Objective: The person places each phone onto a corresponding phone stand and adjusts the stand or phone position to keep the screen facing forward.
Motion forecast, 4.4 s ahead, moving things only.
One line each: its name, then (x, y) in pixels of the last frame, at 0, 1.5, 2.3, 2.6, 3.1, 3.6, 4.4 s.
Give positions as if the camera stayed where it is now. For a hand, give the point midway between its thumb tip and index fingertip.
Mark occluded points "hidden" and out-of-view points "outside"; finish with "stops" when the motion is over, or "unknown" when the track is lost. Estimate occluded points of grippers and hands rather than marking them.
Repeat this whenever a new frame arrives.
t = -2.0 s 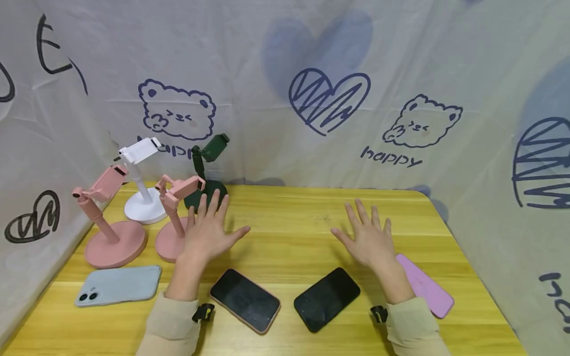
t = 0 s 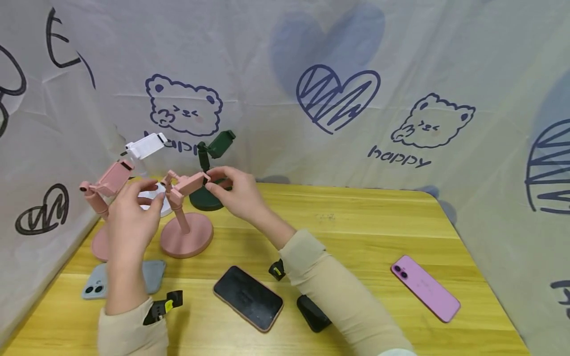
small pink phone stand: (182, 218) (237, 212) (315, 196) (330, 189) (345, 184) (349, 185) (349, 184)
left hand: (164, 185) (233, 183) (317, 170) (333, 168) (345, 167) (351, 165) (347, 157)
right hand: (210, 179) (260, 185) (337, 179) (353, 174) (365, 172) stops

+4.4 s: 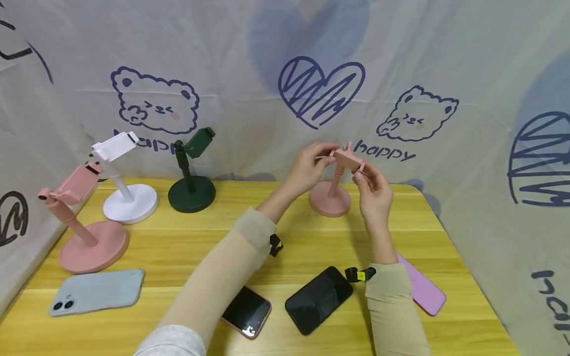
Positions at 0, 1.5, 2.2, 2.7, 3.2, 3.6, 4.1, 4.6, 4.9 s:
purple-pink smartphone: (420, 287) (420, 287) (420, 287) (420, 287) (400, 280) (399, 279) (401, 278) (394, 262) (382, 251)
left hand: (333, 154) (331, 154) (332, 155) (332, 155) (332, 155) (332, 154) (332, 154) (328, 154) (319, 160)
right hand: (355, 168) (357, 165) (372, 195) (390, 236) (392, 272) (391, 271) (393, 271) (385, 256) (373, 245)

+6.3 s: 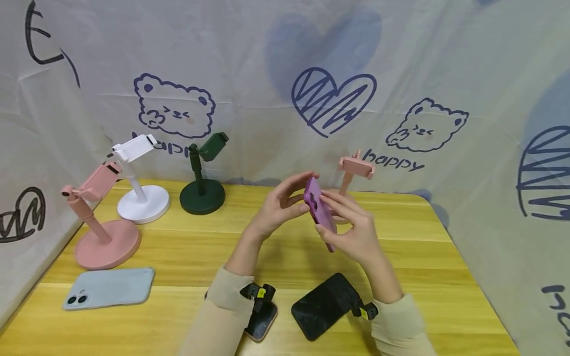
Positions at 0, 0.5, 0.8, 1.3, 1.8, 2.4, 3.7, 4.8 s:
purple-pink smartphone: (320, 210) (312, 208) (307, 205) (305, 193) (307, 191) (318, 191) (338, 189) (351, 183)
left hand: (307, 188) (303, 188) (301, 186) (306, 184) (309, 184) (301, 173) (308, 195) (316, 183)
right hand: (316, 211) (310, 211) (306, 209) (299, 213) (302, 208) (312, 200) (331, 194) (349, 185)

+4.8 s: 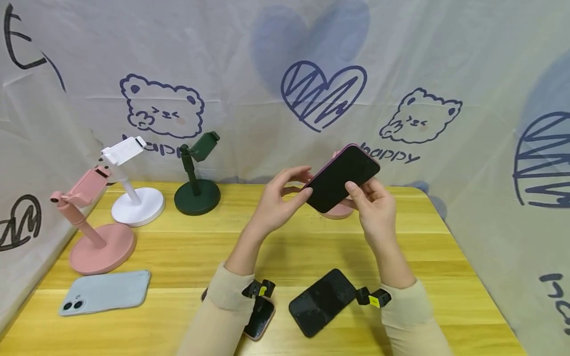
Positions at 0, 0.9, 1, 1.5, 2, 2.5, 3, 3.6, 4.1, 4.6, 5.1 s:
small pink phone stand: (337, 211) (337, 211) (337, 211) (339, 182) stops
purple-pink smartphone: (342, 178) (369, 133) (370, 130) (373, 126) (371, 131) (368, 135) stops
left hand: (308, 179) (328, 151) (330, 151) (333, 152) (333, 157) stops
right hand: (342, 180) (368, 138) (370, 135) (372, 130) (371, 132) (368, 137) (365, 141) stops

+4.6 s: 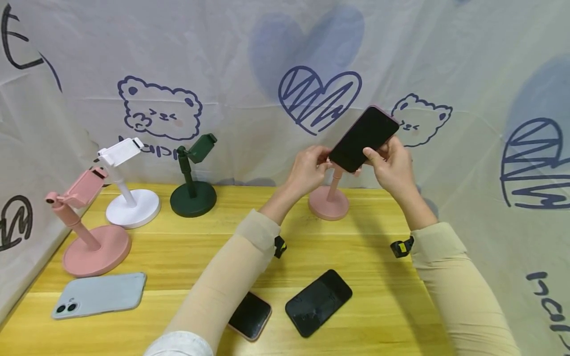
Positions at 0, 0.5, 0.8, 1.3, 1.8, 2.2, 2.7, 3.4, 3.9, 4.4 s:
purple-pink smartphone: (363, 139) (363, 140) (362, 140) (358, 141) (354, 141) (352, 144) stops
right hand: (361, 147) (361, 148) (361, 149) (359, 147) (355, 146) (352, 150) (351, 141) stops

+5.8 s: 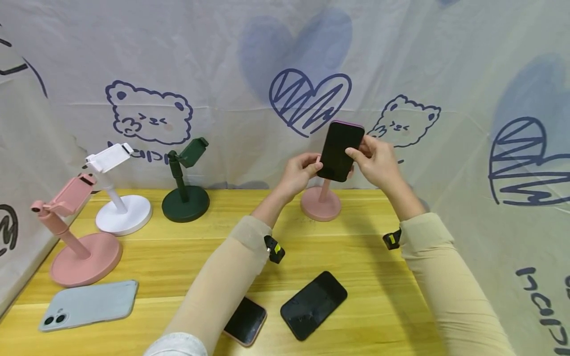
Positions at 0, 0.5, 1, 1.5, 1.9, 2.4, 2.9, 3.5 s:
purple-pink smartphone: (340, 151) (340, 154) (338, 156) (338, 157) (338, 158) (337, 158) stops

